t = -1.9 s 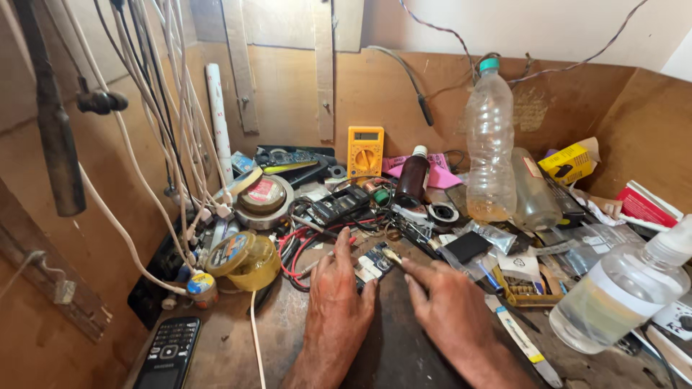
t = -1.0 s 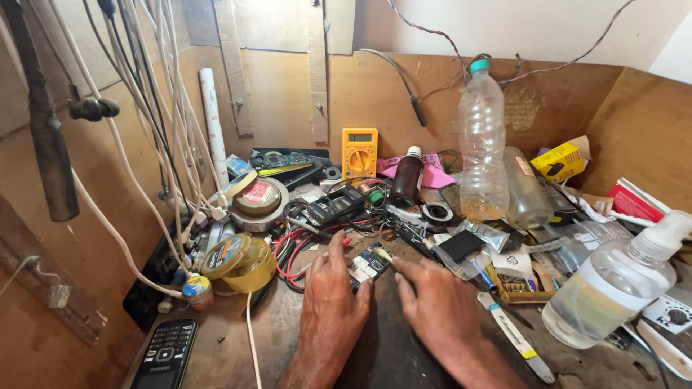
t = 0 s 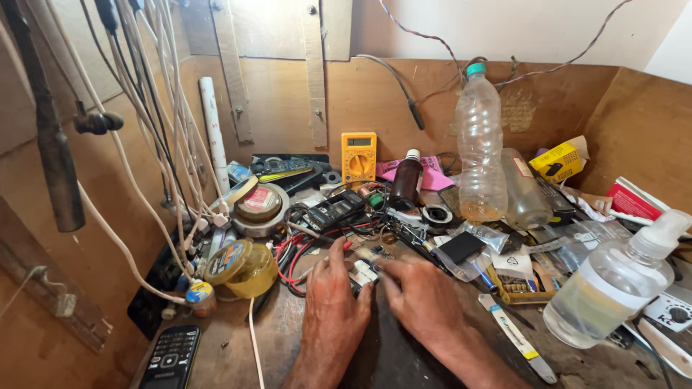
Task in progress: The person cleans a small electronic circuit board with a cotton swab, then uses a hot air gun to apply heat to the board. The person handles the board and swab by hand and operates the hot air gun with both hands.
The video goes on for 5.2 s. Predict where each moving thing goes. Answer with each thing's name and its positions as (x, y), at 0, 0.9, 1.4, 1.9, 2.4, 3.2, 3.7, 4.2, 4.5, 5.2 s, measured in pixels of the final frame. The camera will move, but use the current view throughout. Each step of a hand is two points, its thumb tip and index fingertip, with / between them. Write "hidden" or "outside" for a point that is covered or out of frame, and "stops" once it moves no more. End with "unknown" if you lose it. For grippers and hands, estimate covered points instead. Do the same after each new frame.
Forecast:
small cleaning brush (swab) with pale tip and green handle: (383, 267) (407, 264) (418, 251) (398, 277) (402, 271) (395, 277) (396, 277) (395, 278) (405, 270) (392, 279)
right hand: (385, 273)/(381, 259) (409, 268)/(403, 253) (412, 261)/(413, 253) (402, 287)/(397, 271) (397, 288)/(392, 271) (399, 283)/(395, 268) (392, 280)/(392, 266) (396, 285)/(393, 270) stops

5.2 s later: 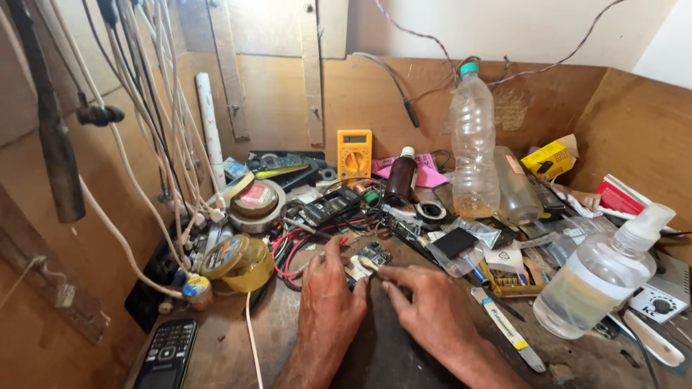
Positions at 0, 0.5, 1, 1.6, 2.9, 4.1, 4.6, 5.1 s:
small cleaning brush (swab) with pale tip and green handle: (387, 274) (397, 276) (399, 264) (407, 258) (399, 270) (384, 276) (400, 270) (391, 272)
right hand: (392, 282)/(390, 268) (395, 280)/(394, 265) (393, 281)/(388, 260) (402, 262)/(402, 247) (400, 273)/(397, 256) (391, 281)/(387, 266) stops

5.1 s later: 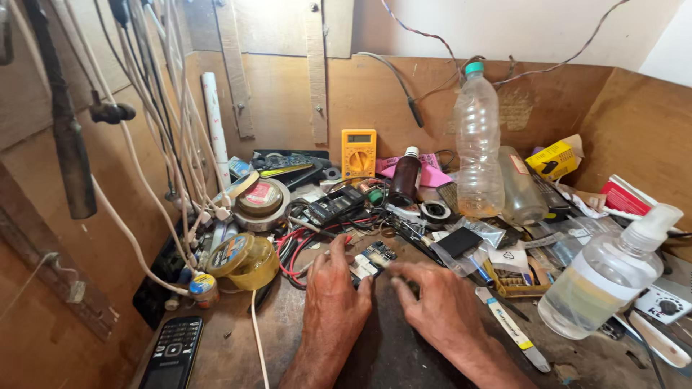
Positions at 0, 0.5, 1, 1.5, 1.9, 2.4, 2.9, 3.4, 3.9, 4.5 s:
small cleaning brush (swab) with pale tip and green handle: (396, 271) (398, 265) (413, 253) (405, 264) (408, 258) (416, 266) (434, 258) (428, 252) (403, 264) (400, 267)
right hand: (398, 280)/(393, 263) (394, 272)/(394, 256) (404, 260)/(404, 250) (402, 270)/(398, 253) (406, 267)/(405, 252) (412, 270)/(415, 258) (426, 262)/(428, 251) (425, 260)/(425, 244) (397, 281)/(391, 259) (396, 284)/(389, 260)

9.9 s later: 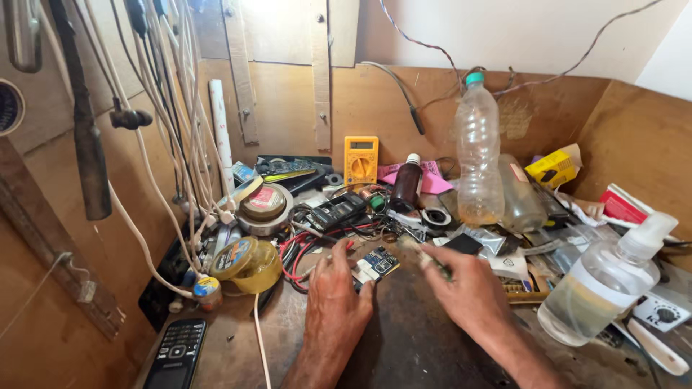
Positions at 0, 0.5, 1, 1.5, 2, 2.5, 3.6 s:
small cleaning brush (swab) with pale tip and green handle: (431, 259) (421, 261) (419, 264) (403, 272) (401, 275) (399, 276) (400, 271)
right hand: (417, 266)/(414, 251) (418, 266)/(427, 255) (414, 270)/(420, 259) (398, 280)/(392, 264) (399, 285)/(388, 267) (390, 282)/(386, 267) (401, 281)/(398, 266)

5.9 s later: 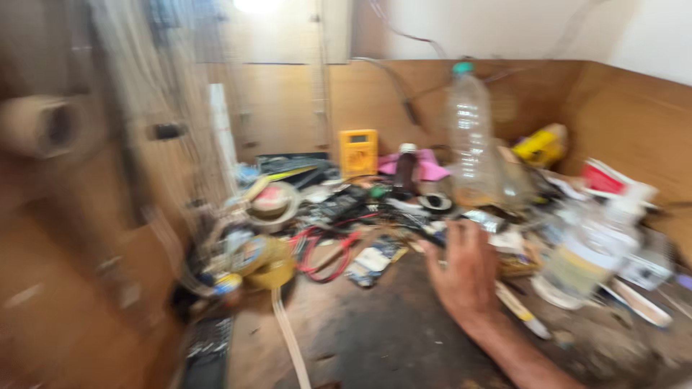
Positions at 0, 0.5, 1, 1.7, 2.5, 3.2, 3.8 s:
black hot air gun with red hose: hidden hidden hidden hidden (357, 281) (382, 205) (316, 192)
right hand: (424, 243)/(449, 222) (411, 253)/(436, 218) (409, 252)/(437, 217) (420, 254)/(443, 220) (391, 315)/(421, 231) (381, 222)/(381, 187) (418, 262)/(430, 249)

